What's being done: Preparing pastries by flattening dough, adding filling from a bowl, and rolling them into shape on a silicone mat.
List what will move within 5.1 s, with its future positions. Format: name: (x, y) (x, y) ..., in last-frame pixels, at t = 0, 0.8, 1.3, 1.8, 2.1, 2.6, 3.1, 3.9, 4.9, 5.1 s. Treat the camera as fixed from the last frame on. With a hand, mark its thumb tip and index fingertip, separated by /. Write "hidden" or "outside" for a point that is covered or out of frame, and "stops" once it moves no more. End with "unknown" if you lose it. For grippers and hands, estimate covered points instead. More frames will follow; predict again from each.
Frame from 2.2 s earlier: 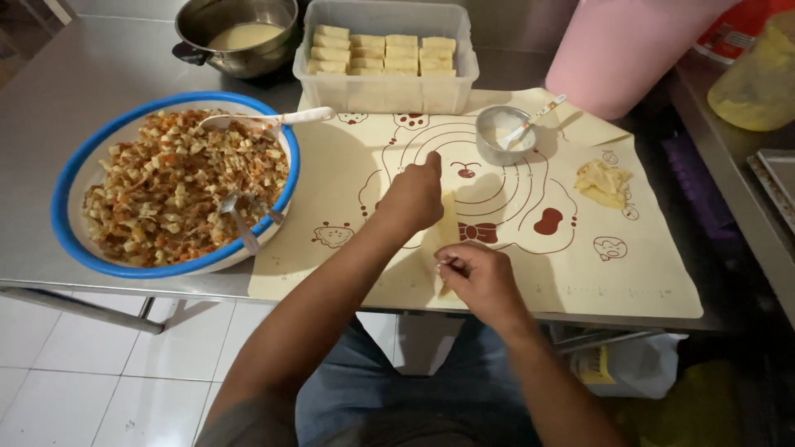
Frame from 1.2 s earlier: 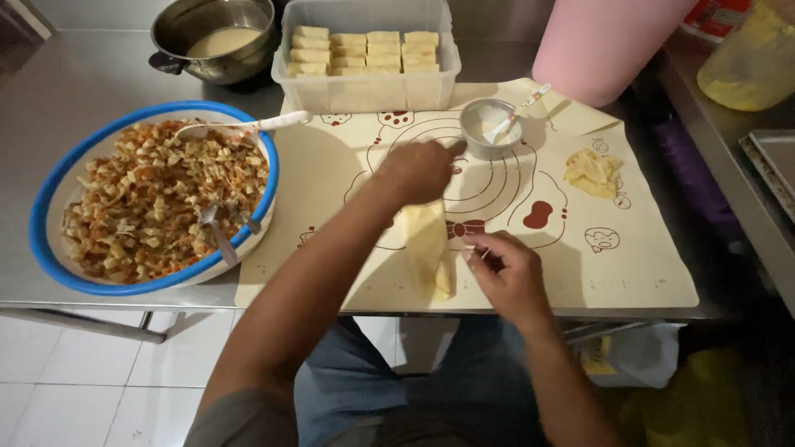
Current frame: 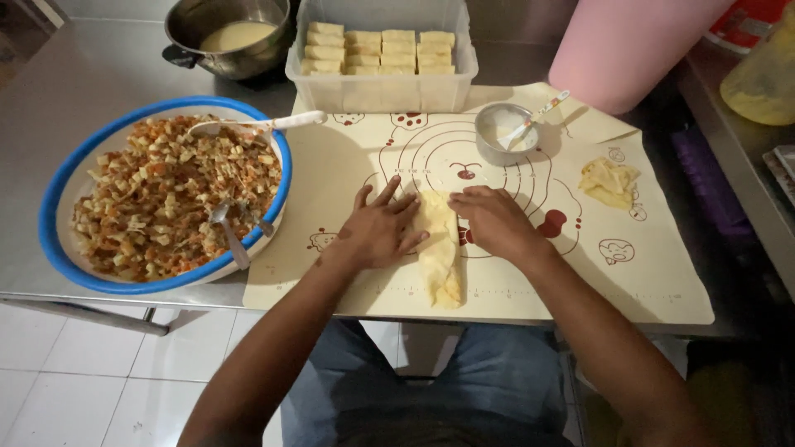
filled yellow pastry roll: (439, 248) (440, 251) (439, 249) (439, 249) (439, 249) (439, 249) (439, 249) (437, 249) (434, 232) (434, 229)
left hand: (423, 235)/(419, 203) (443, 216)/(436, 191) (380, 194)/(386, 162) (367, 187)/(373, 164) (367, 192)/(372, 168) (365, 190)/(371, 168) (361, 181)/(368, 159) (417, 301)/(423, 296) (428, 251)/(424, 248) (428, 252)/(425, 247)
right hand: (473, 214)/(447, 204) (532, 174)/(512, 146) (529, 154)/(518, 149) (515, 203)/(473, 181) (493, 192)/(451, 191) (479, 192)/(438, 194) (451, 190)/(412, 194) (495, 268)/(484, 266) (452, 245)/(451, 241) (444, 276)/(446, 267)

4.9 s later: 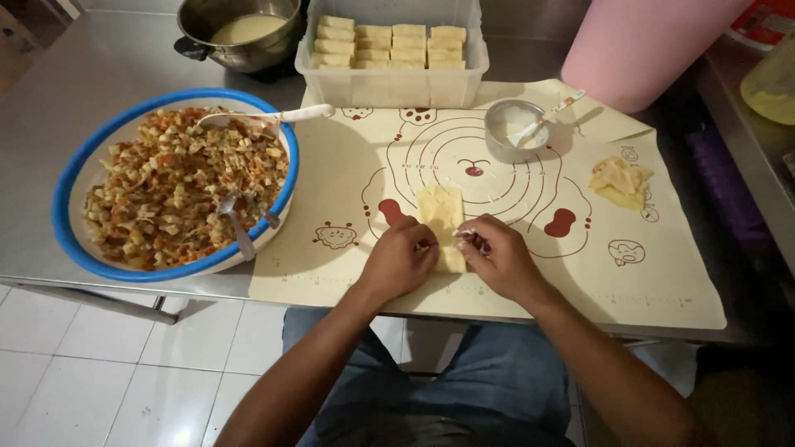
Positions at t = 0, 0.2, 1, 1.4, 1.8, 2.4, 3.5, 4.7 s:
filled yellow pastry roll: (442, 230) (443, 226) (443, 223) (443, 220) (444, 213) (449, 216) (448, 200) (439, 176)
left hand: (436, 249)/(432, 246) (436, 250)/(434, 245) (439, 264)/(446, 245) (438, 252)/(442, 236) (441, 248)/(447, 224) (443, 236)/(447, 211) (442, 217)/(444, 191) (390, 168)/(406, 144)
right hand: (460, 244)/(460, 239) (452, 275)/(454, 265) (456, 261)/(454, 245) (459, 255)/(451, 241) (459, 232)/(453, 226) (459, 236)/(456, 216) (454, 216)/(447, 187) (456, 193)/(445, 159)

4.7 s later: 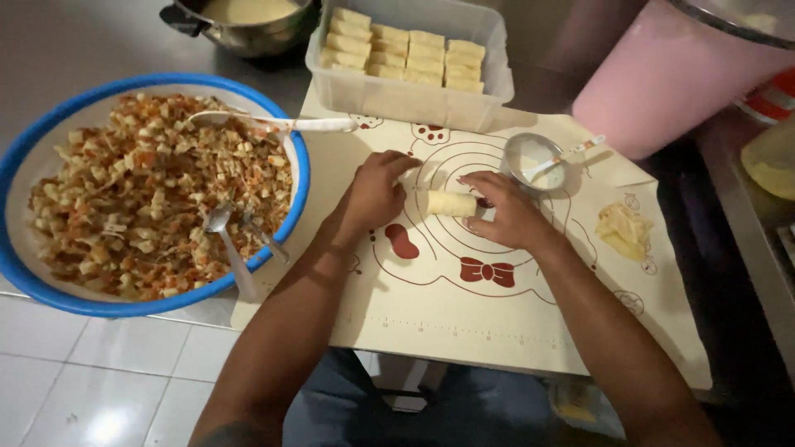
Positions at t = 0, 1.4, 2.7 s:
filled yellow pastry roll: (451, 204) outside (348, 1)
left hand: (398, 187)/(418, 165) (399, 165)/(406, 140) (402, 173)/(408, 146)
right hand: (468, 224)/(460, 187) (385, 18)/(390, 3) outside

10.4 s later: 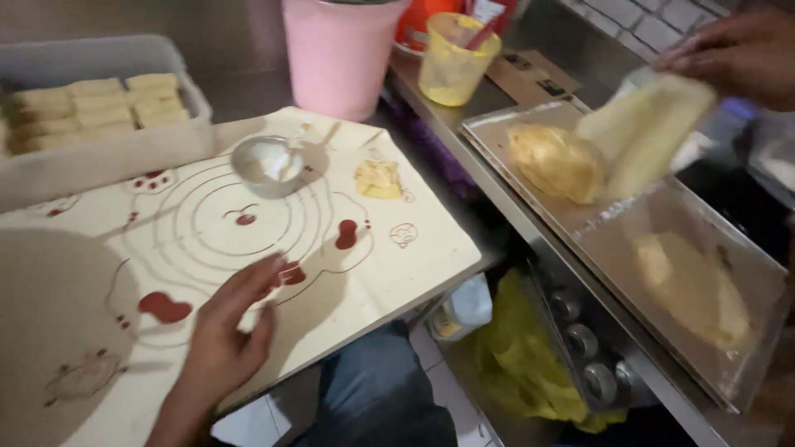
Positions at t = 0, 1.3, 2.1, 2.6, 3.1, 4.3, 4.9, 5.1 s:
thin round pastry wrapper: (643, 130) (352, 236) (356, 255) (285, 301) (285, 297) (285, 298) (288, 304) (273, 308)
left hand: (266, 304)/(281, 261) (285, 241)/(281, 208) (305, 279)/(325, 247) (240, 333)/(259, 311) (242, 296)/(249, 269) (221, 269)/(219, 241) (264, 281)/(262, 244) (233, 341)/(203, 329)
right hand: (672, 67)/(662, 60) (363, 176)/(345, 180) (372, 204)/(353, 206) (346, 255)/(336, 249) (306, 238)/(296, 229) (305, 239)/(287, 234) (311, 267)/(291, 240) (323, 323)/(310, 249)

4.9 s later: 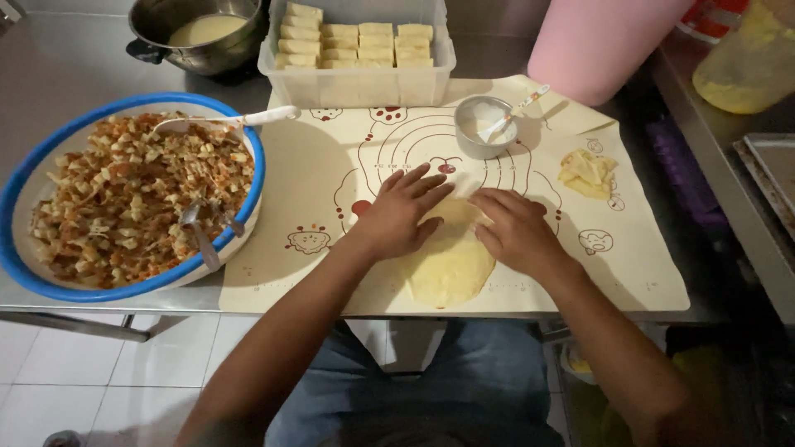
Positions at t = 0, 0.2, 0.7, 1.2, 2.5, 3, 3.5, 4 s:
left hand: (436, 224)/(447, 192) (406, 257)/(389, 237) (427, 302)/(400, 249) (424, 308)/(398, 250) (433, 275)/(411, 222) (396, 264)/(372, 216) (389, 261)/(363, 221) (386, 261)/(361, 221)
right hand: (477, 231)/(470, 199) (469, 284)/(485, 214) (456, 290)/(484, 229) (458, 294)/(487, 230) (458, 284)/(484, 229) (480, 274)/(501, 221) (493, 260)/(509, 224) (492, 261)/(503, 230)

